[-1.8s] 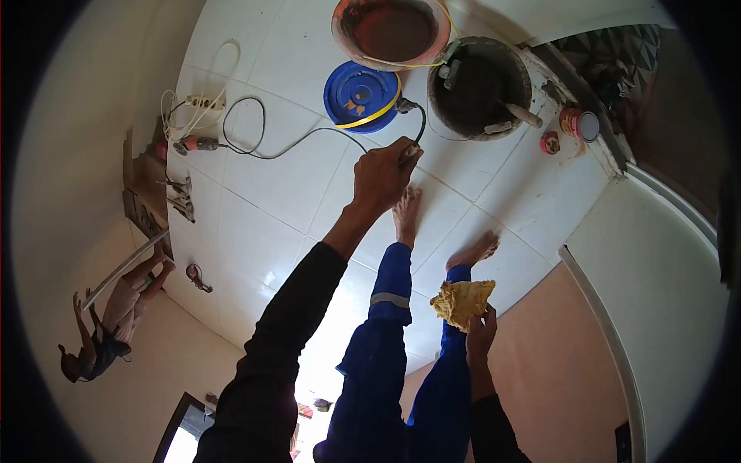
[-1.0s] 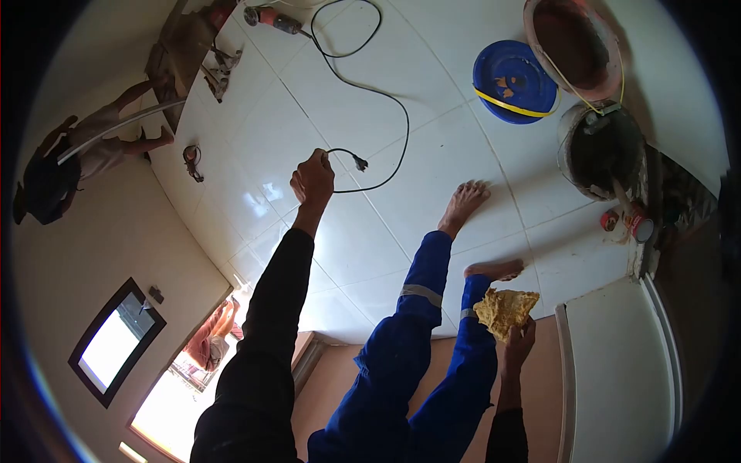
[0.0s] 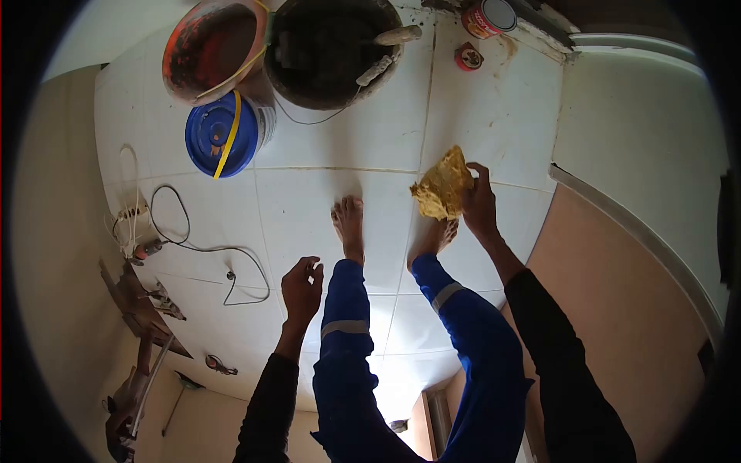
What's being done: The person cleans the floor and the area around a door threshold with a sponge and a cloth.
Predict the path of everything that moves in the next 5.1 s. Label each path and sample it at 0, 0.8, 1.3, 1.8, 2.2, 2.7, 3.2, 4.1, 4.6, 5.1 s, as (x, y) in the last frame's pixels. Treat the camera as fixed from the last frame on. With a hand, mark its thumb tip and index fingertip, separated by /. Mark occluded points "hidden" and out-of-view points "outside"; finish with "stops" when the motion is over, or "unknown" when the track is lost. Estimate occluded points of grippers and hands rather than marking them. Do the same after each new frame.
worn yellow sponge: (442, 186) (438, 21) (420, 96) (420, 92) (428, 22) (456, 78) (504, 115) (503, 83) (515, 48) (532, 48)
left hand: (320, 264)/(317, 260) (350, 123)/(348, 124) (347, 124)/(347, 124) (349, 124)/(347, 124) stops
right hand: (467, 186)/(470, 165) (422, 35)/(440, 16) (402, 115)/(430, 89) (407, 106)/(430, 83) (406, 32)/(422, 14) (456, 84)/(466, 70) (477, 121)/(492, 106) (489, 91)/(497, 74) (505, 54)/(516, 42) (523, 45)/(531, 37)

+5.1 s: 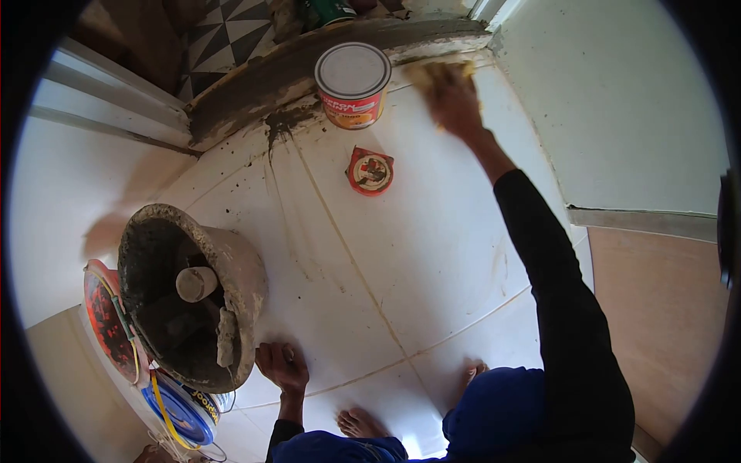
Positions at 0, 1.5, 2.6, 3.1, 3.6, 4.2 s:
worn yellow sponge: (440, 79) (442, 290) (482, 311) (557, 226) (537, 198) (581, 283)
right hand: (427, 87)/(428, 65) (441, 313)/(430, 295) (483, 327)/(489, 306) (547, 236)/(556, 216) (526, 214)/(536, 190) (575, 296)/(586, 277)

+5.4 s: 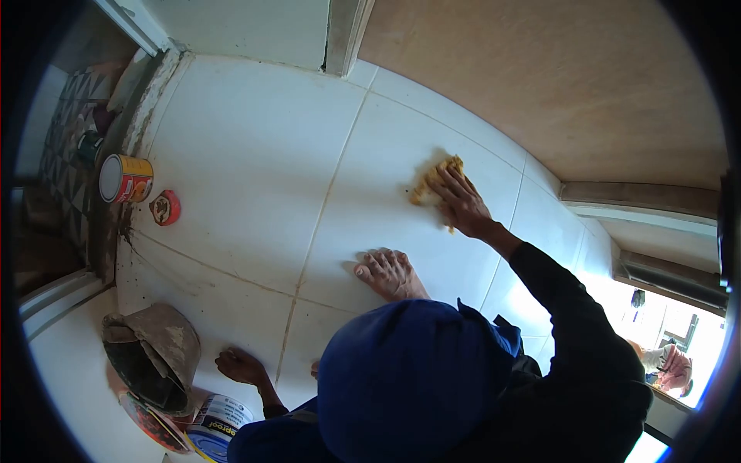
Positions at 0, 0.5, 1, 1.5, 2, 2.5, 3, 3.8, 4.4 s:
worn yellow sponge: (440, 181) (452, 151) (441, 177) (366, 99) (316, 216) (360, 131) (171, 279) (250, 244) (256, 182)
left hand: (228, 346)/(232, 355) (231, 347)/(236, 357) (232, 347)/(236, 357) (233, 348)/(238, 359) (234, 348)/(238, 358) (234, 349)/(237, 358) (239, 353)/(235, 358) (238, 352)/(232, 357) (325, 420)/(330, 393)
right hand: (443, 203)/(430, 181) (452, 164)/(451, 141) (441, 190)/(435, 168) (361, 111)/(360, 89) (318, 241)/(305, 218) (362, 141)/(354, 125) (177, 288)/(162, 291) (240, 247)/(232, 238) (344, 455)/(305, 418)

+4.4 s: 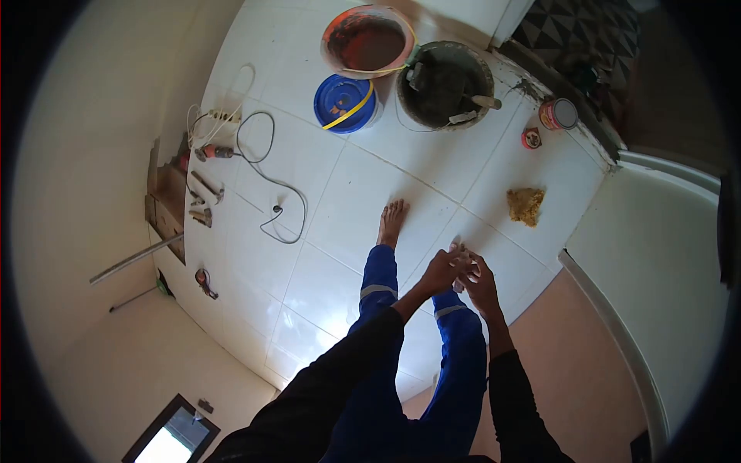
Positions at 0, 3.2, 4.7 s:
white printed cloth: hidden outside (272, 430)
red utility knife: (461, 264) (491, 239) (491, 239)
left hand: (464, 262)/(468, 261) outside (224, 421)/(214, 406)
right hand: (456, 272)/(465, 253) outside (278, 436)/(285, 429)

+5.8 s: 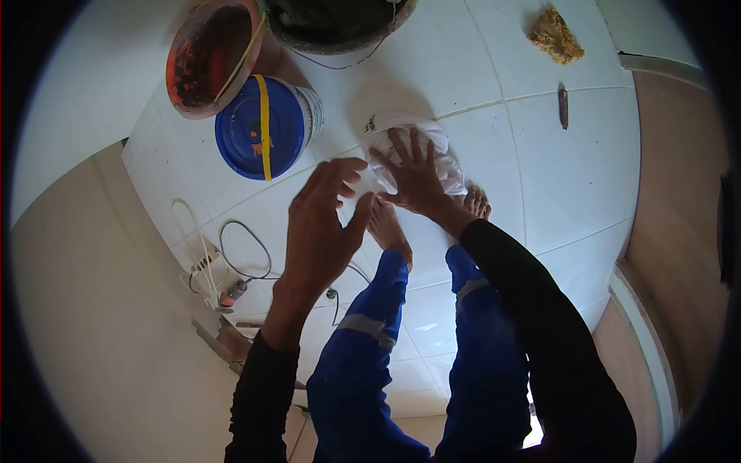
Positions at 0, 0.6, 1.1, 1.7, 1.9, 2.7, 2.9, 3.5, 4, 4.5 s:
white printed cloth: (415, 156) (494, 69) (486, 119) (458, 95) (466, 21) (517, 145) (517, 145) (517, 145) (517, 145) hidden
dark mortar bucket with trowels: (338, 21) (338, 21) (338, 21) (338, 21) outside outside outside hidden outside outside
left hand: (367, 198)/(364, 166) (466, 121)/(479, 107) (438, 177)/(447, 163) (367, 68)/(376, 45) (346, 55)/(351, 32) outside outside unknown
right hand: (382, 193)/(371, 150) (465, 74)/(481, 45) (468, 142)/(470, 107) (451, 123)/(438, 93) (440, 27)/outside (515, 175)/(528, 146) (530, 292)/(538, 276) outside unknown

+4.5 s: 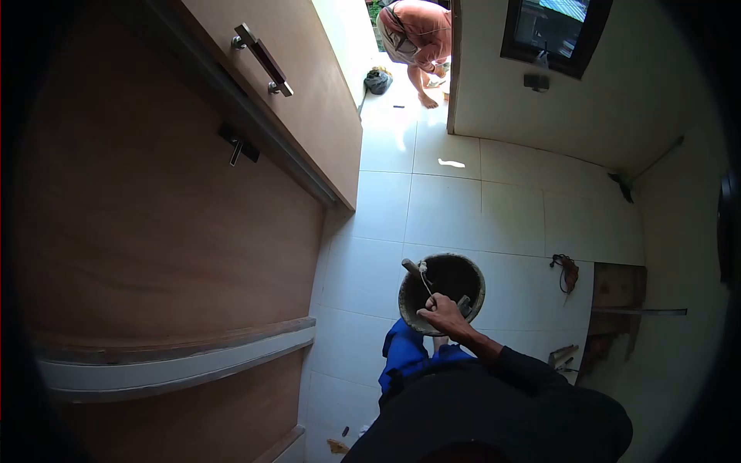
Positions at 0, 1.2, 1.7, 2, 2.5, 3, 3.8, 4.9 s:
dark mortar bucket with trowels: (441, 294) (372, 50) (356, 35) (356, 34) (365, 27) (378, 23) (380, 29) hidden
left hand: (347, 405)/(351, 408) (334, 159)/(334, 165) (333, 92)/(335, 98) (324, 70)/(325, 76) (318, 56)/(318, 62) (315, 54)/(313, 59) (318, 56)/(315, 62) (421, 102)/(428, 104)
right hand: (419, 312)/(430, 309) (368, 43)/(374, 45) (350, 32)/(355, 35) (349, 30)/(354, 33) (363, 23)/(367, 25) (376, 19)/(379, 21) (381, 33)/(383, 36) (369, 68)/(369, 69)

